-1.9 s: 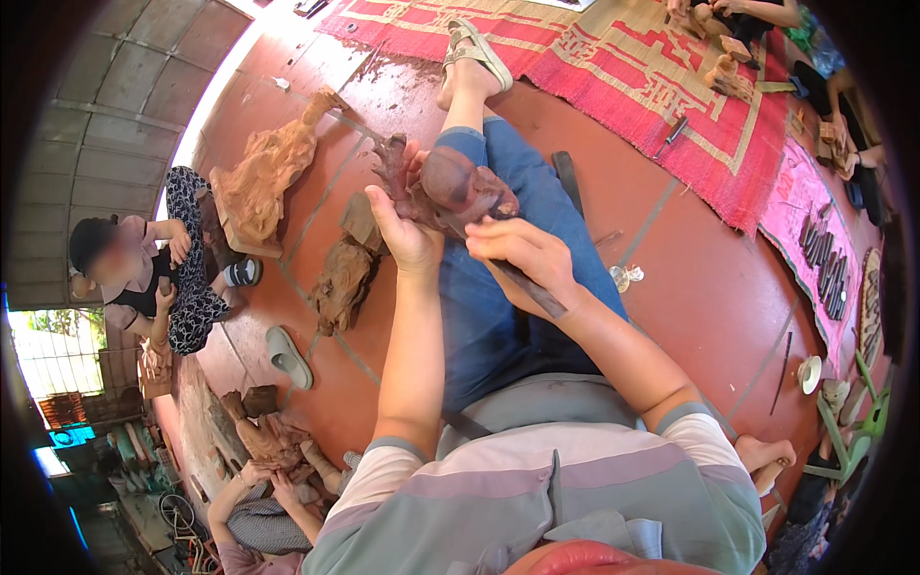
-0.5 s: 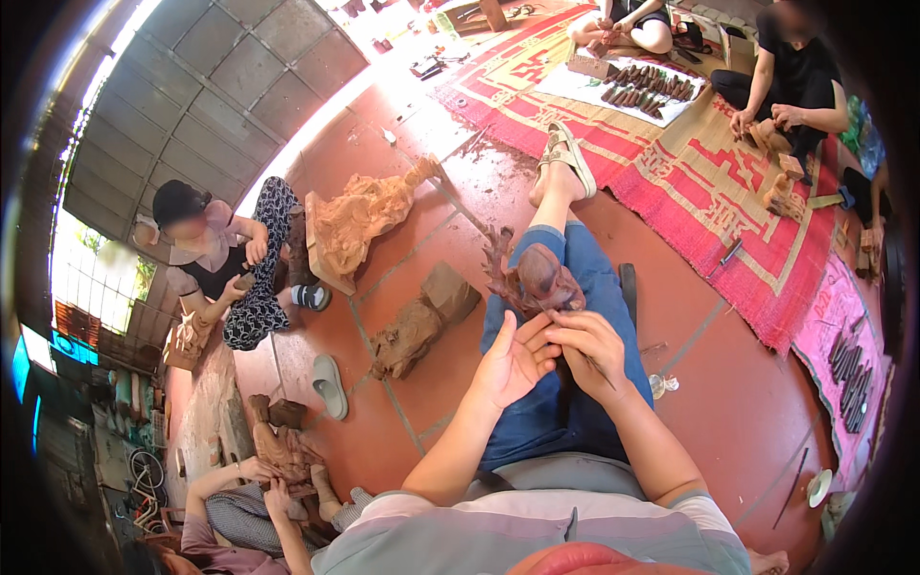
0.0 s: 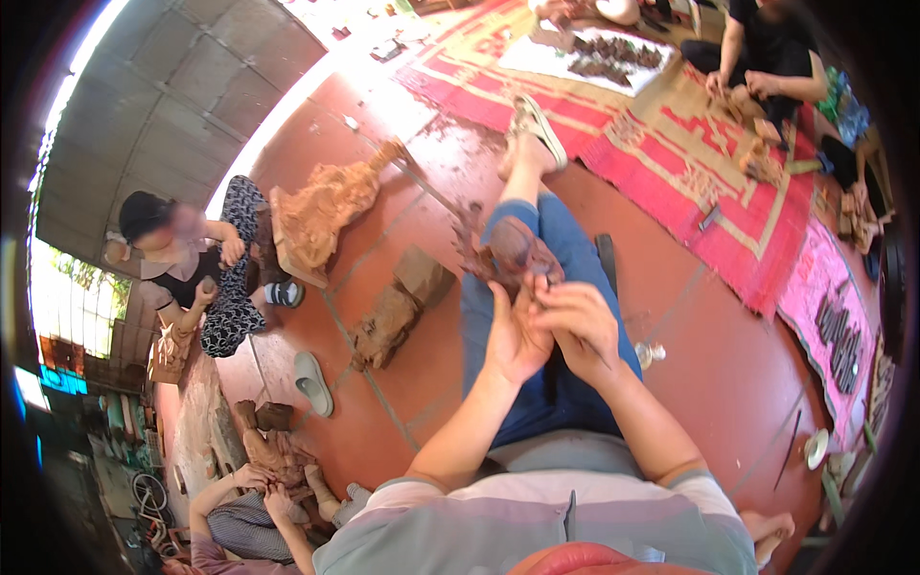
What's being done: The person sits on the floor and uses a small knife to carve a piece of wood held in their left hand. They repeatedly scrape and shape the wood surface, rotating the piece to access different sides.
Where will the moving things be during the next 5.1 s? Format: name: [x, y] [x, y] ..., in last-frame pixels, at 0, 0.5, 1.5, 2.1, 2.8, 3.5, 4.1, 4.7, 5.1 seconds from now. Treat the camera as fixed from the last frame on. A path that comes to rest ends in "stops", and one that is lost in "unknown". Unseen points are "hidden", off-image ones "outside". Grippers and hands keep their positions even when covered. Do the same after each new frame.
small metal carving knife: [584, 341] [547, 349] [581, 337] [560, 341] [569, 339] [572, 329] [563, 329] [565, 333] [560, 340]

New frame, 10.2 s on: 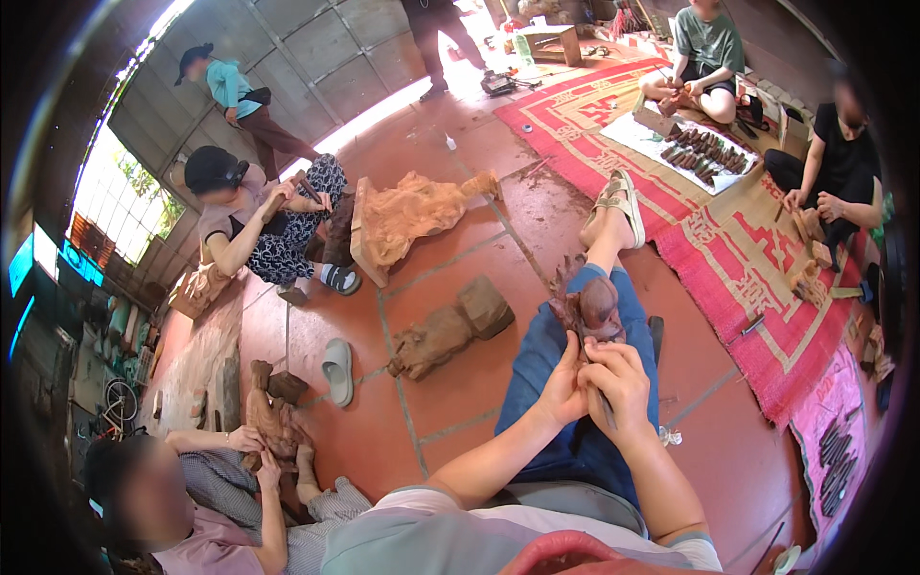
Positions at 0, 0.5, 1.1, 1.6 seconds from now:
small metal carving knife: [599, 397] [617, 378] [609, 404] [603, 393]

